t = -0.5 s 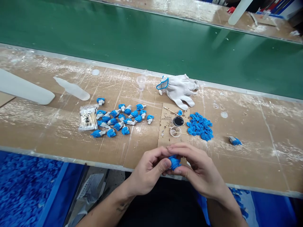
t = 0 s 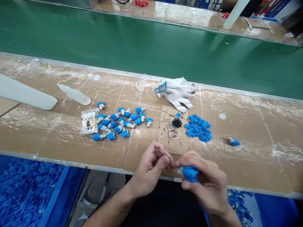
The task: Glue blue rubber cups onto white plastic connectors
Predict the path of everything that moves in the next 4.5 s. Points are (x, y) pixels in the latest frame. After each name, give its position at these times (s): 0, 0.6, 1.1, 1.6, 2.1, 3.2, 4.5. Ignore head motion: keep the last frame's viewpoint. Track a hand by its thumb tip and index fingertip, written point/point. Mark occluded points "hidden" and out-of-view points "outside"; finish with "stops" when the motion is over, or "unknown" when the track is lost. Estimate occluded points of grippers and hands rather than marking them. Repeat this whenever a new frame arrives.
wooden cotton swab: (178, 135) (178, 135) (177, 132) (182, 141) (177, 148) (177, 135) (177, 135)
white and blue plastic connector: (188, 173) (238, 148) (232, 148) stops
white and blue plastic connector: (149, 122) (150, 123) (153, 142) (163, 144) (166, 147) (159, 144) (175, 157)
blue rubber cup: hidden hidden hidden hidden hidden (192, 134) (178, 157)
left hand: (166, 156)/(160, 156) (150, 126)/(154, 122) (155, 144)/(156, 135) (164, 149)/(163, 143) (167, 153)/(166, 147) (158, 149)/(156, 142) (175, 165)/(178, 159)
right hand: (183, 182)/(182, 165) (227, 147)/(233, 143) (182, 135)/(179, 136) (195, 144)/(196, 146) (187, 151)/(184, 153) (194, 137)/(191, 134) (178, 159)/(178, 147)

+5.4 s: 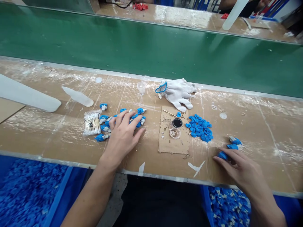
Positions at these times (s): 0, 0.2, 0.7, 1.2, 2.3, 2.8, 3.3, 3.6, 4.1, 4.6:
wooden cotton swab: (177, 136) (177, 136) (178, 131) (175, 133) (179, 141) (192, 134) (178, 135) stops
white and blue plastic connector: (223, 156) (224, 146) stops
white and blue plastic connector: (143, 120) (143, 120) (142, 118) (152, 133) (169, 144) (164, 143) (151, 141) (155, 143) (174, 154) (174, 157)
blue rubber cup: (223, 155) (224, 145) hidden hidden hidden hidden hidden hidden hidden hidden
blue rubber cup: hidden hidden hidden hidden hidden hidden hidden (201, 137) (184, 157) (177, 157)
left hand: (140, 127)/(142, 119) (142, 123)/(146, 118) (139, 121)/(148, 116) (152, 135)/(152, 129) (173, 149)/(170, 141) (167, 148)/(164, 141) (155, 144)/(149, 139) (158, 147)/(154, 142) (177, 161)/(177, 151) (178, 162)/(178, 153)
right hand: (219, 157)/(220, 149) (221, 148)/(226, 141) (184, 130)/(181, 130) (180, 134)/(179, 137) (191, 142)/(191, 146) (198, 136)/(197, 138) (208, 134)/(207, 132) (196, 136)/(194, 138) (186, 163)/(184, 166) (179, 164)/(179, 163)

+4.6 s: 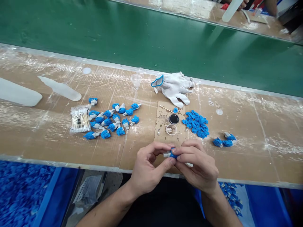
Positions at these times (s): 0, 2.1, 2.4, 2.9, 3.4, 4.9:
wooden cotton swab: (175, 132) (175, 132) (176, 132) (172, 132) (180, 138) (174, 133)
white and blue plastic connector: (170, 154) hidden (227, 155) stops
white and blue plastic connector: (135, 106) (137, 104) (122, 122) (144, 138) (161, 140) (145, 138)
left hand: (175, 159)/(175, 151) (137, 107)/(142, 105) (119, 120)/(122, 116) (151, 143)/(147, 134) (168, 144)/(162, 139) (144, 144)/(146, 136)

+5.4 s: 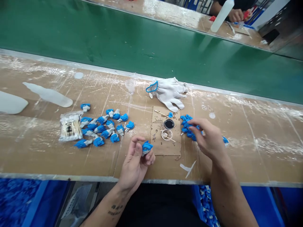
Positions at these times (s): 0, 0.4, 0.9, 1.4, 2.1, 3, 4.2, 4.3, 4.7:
wooden cotton swab: (169, 138) (169, 138) (169, 138) (169, 138) (169, 138) (176, 134) (176, 136) (169, 135) (170, 138)
white and blue plastic connector: (146, 148) (160, 153) (165, 160) (172, 174) (217, 146) hidden hidden (218, 145) (218, 145)
white and blue plastic connector: (129, 126) (129, 126) (129, 126) (129, 126) (130, 123) (150, 143) (154, 148) (153, 148) (148, 148)
blue rubber cup: (190, 127) (168, 161) (166, 161) (174, 174) hidden hidden hidden hidden hidden
left hand: (140, 142)/(146, 141) (156, 148)/(159, 149) (160, 157)/(166, 160) (163, 166)/(163, 163) (132, 126)/(136, 124) (154, 147)/(152, 134) (157, 152)/(155, 146) (155, 153)/(154, 145) (150, 150)/(148, 144)
right hand: (189, 128)/(186, 126) (171, 161)/(166, 158) (166, 165)/(168, 165) (170, 185)/(167, 166) (209, 150)/(216, 144) (185, 134)/(189, 137) (183, 137)/(187, 141) (175, 137)/(178, 140) (198, 137)/(196, 135)

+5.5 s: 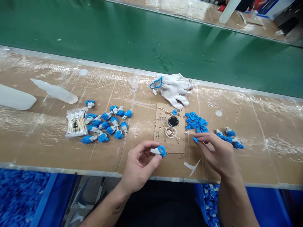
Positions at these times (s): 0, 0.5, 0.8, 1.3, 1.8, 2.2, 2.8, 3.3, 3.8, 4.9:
wooden cotton swab: (174, 136) (174, 136) (174, 136) (174, 136) (174, 136) (174, 136) (174, 136) (172, 133) (177, 152) (176, 136)
white and blue plastic connector: (159, 151) (171, 158) (169, 157) (178, 179) (213, 158) (232, 126) stops
white and blue plastic connector: hidden (114, 110) (114, 110) (114, 110) (114, 110) (116, 109) (119, 109) (150, 141) (163, 151) (154, 150)
blue rubber cup: (196, 140) (175, 158) (172, 156) (180, 178) (215, 159) hidden hidden hidden hidden hidden
left hand: (162, 155)/(162, 147) (174, 168)/(175, 155) (173, 163)/(173, 156) (179, 186)/(184, 185) unknown
right hand: (197, 141)/(195, 144) (184, 163)/(175, 166) (182, 169)/(173, 165) (184, 195)/(176, 164) (208, 161)/(206, 153) (223, 141)/(229, 136) (183, 139)/(182, 135) (177, 133)/(177, 135) (186, 150)/(191, 158) (185, 136)/(185, 129)

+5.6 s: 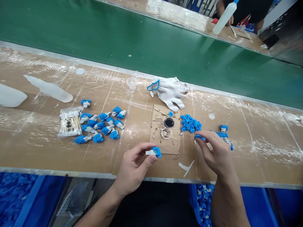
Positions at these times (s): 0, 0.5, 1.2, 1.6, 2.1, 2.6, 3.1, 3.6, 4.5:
wooden cotton swab: (171, 137) (171, 137) (171, 137) (171, 137) (171, 137) (171, 137) (166, 132) (169, 130) (166, 142)
white and blue plastic connector: (154, 152) (164, 161) (166, 165) (169, 176) (211, 159) (222, 136) stops
white and blue plastic connector: (122, 115) (122, 115) (122, 115) (122, 115) (122, 115) (125, 112) (136, 137) (132, 137) (156, 144)
blue rubber cup: (200, 137) (169, 161) (169, 164) (171, 175) (213, 159) hidden hidden hidden hidden
left hand: (158, 154)/(158, 146) (166, 164)/(166, 156) (166, 170)/(170, 162) (169, 185)/(171, 176) (128, 131)/(124, 123) (127, 116)/(130, 112) (142, 139)/(134, 131) (132, 138)/(132, 134) (152, 135)/(154, 145)
right hand: (196, 139)/(192, 136) (176, 161)/(169, 161) (169, 168)/(168, 158) (171, 189)/(165, 166) (206, 164)/(205, 155) (206, 143)/(213, 135) (171, 135)/(167, 137) (177, 132)/(178, 133) (177, 143)/(184, 146)

